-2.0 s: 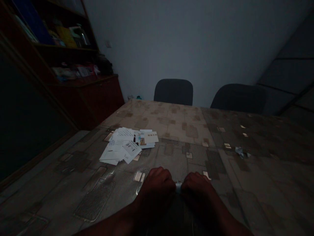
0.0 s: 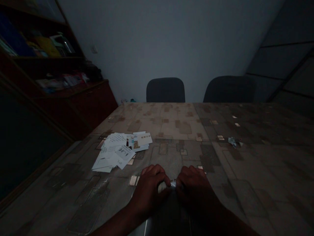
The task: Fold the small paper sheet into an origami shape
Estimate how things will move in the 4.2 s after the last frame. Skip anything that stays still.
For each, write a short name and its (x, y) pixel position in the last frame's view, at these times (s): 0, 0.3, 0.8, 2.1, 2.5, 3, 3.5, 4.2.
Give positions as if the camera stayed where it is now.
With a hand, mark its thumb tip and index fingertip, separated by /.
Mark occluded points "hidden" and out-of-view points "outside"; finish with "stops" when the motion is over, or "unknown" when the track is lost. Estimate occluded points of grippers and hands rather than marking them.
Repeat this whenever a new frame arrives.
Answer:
left hand: (166, 188)/(170, 187) (166, 187)/(169, 188) (166, 186)/(169, 187) (166, 186)/(168, 187) (168, 185)/(167, 182) (169, 192)/(171, 192) (166, 197)/(176, 192) (166, 194)/(176, 192)
right hand: (181, 182)/(180, 188) (181, 183)/(180, 188) (181, 184)/(179, 187) (183, 191)/(181, 193) (187, 197)/(178, 190) (185, 195)/(177, 189) (184, 194)/(178, 189) (182, 197)/(179, 198)

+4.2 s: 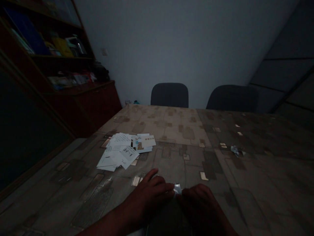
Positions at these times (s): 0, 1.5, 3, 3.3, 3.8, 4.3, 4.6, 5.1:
small folded white paper: (178, 189) (176, 183) (176, 186) (176, 188) (175, 187) (173, 186) (173, 189) (177, 194)
left hand: (167, 197)/(178, 196) (169, 187)/(171, 182) (174, 190)/(171, 195) (174, 192)/(171, 196) (170, 190)/(169, 193) (168, 189)/(165, 192) (166, 192)/(165, 198) (167, 200)/(176, 192)
right hand: (184, 202)/(180, 203) (182, 182)/(181, 182) (177, 185)/(178, 190) (177, 187)/(179, 193) (179, 181)/(179, 188) (182, 183)/(176, 184) (179, 189)/(179, 190) (182, 190)/(183, 195)

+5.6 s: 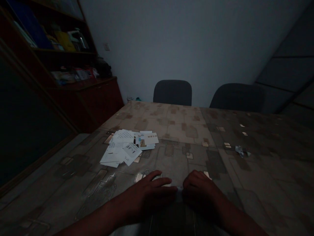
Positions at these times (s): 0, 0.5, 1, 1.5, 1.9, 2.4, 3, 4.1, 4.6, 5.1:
left hand: (165, 202)/(179, 201) (164, 204)/(175, 200) (165, 202)/(176, 201) (168, 203)/(180, 202) (168, 203)/(179, 203) (164, 199)/(178, 193) (172, 202)/(178, 199) (171, 202)/(176, 203) (168, 200)/(178, 202) (164, 200)/(176, 201)
right hand: (187, 194)/(188, 200) (188, 192)/(184, 195) (187, 192)/(184, 193) (187, 192)/(183, 193) (187, 192)/(183, 192) (188, 192)/(183, 192) (188, 185)/(186, 188) (184, 190)/(185, 189) (181, 189)/(181, 194) (180, 190)/(183, 198)

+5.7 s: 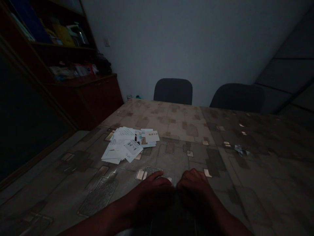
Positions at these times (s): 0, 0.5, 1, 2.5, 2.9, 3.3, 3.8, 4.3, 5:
small folded white paper: (176, 191) (176, 190) (177, 188) (181, 184) (182, 184) (178, 188) (173, 194) (177, 193) (175, 196)
left hand: (169, 199)/(176, 199) (168, 197)/(171, 195) (170, 198)/(171, 190) (185, 187)/(173, 196) (184, 187)/(173, 195) (180, 194)/(168, 202) (162, 194)/(161, 199) (166, 202)/(172, 199) (167, 203)/(172, 198)
right hand: (183, 190)/(179, 193) (181, 189)/(178, 190) (179, 188)/(179, 184) (187, 186)/(184, 175) (185, 185)/(185, 177) (185, 192)/(183, 189) (188, 193)/(184, 197) (185, 195)/(185, 200) (181, 195)/(182, 201)

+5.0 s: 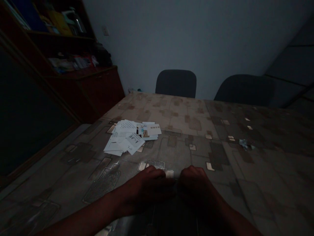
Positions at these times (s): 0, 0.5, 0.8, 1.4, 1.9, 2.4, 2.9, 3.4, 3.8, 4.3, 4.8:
small folded white paper: (177, 187) (173, 185) (173, 185) (175, 187) (175, 188) (177, 186) (176, 184) (176, 186) (173, 187) (182, 176) (180, 177)
left hand: (169, 194)/(173, 189) (169, 195)/(160, 195) (165, 210)/(166, 210) (167, 208)/(170, 205) (169, 206)/(172, 204) (170, 196)/(160, 208) (168, 204)/(165, 203) (171, 196)/(165, 210) (166, 195)/(163, 202) (181, 177)/(173, 183) (176, 178)/(169, 184)
right hand: (182, 186)/(183, 192) (183, 188)/(181, 191) (182, 187)/(181, 190) (178, 189)/(177, 188) (177, 190)/(176, 188) (186, 186)/(179, 177) (176, 183)/(178, 176) (180, 181)/(178, 177) (182, 184)/(182, 181) (189, 177)/(188, 175) (183, 179)/(186, 186)

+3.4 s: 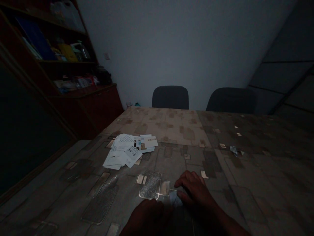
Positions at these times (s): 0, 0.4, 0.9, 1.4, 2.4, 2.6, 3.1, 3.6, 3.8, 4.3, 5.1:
small folded white paper: (174, 198) (171, 200) (178, 186) (176, 187) (175, 193) (175, 193) (176, 192) (178, 188) (177, 186) (179, 188) (179, 189)
left hand: (169, 210)/(164, 226) (164, 209)/(161, 217) (177, 187)/(170, 194) (172, 188)/(166, 195) (170, 193)/(168, 201) (170, 195)/(167, 202) (171, 193)/(167, 198) (174, 188)/(169, 195) (171, 185)/(170, 191) (173, 192)/(175, 196) (172, 199)/(180, 197)
right hand: (178, 193)/(175, 189) (180, 196)/(179, 193) (184, 186)/(183, 185) (178, 189)/(183, 196) (178, 190)/(180, 194) (179, 189)/(181, 195) (179, 186)/(180, 193) (179, 191)/(183, 198) (177, 189)/(178, 187) (186, 181)/(184, 188) (184, 190)/(186, 195)

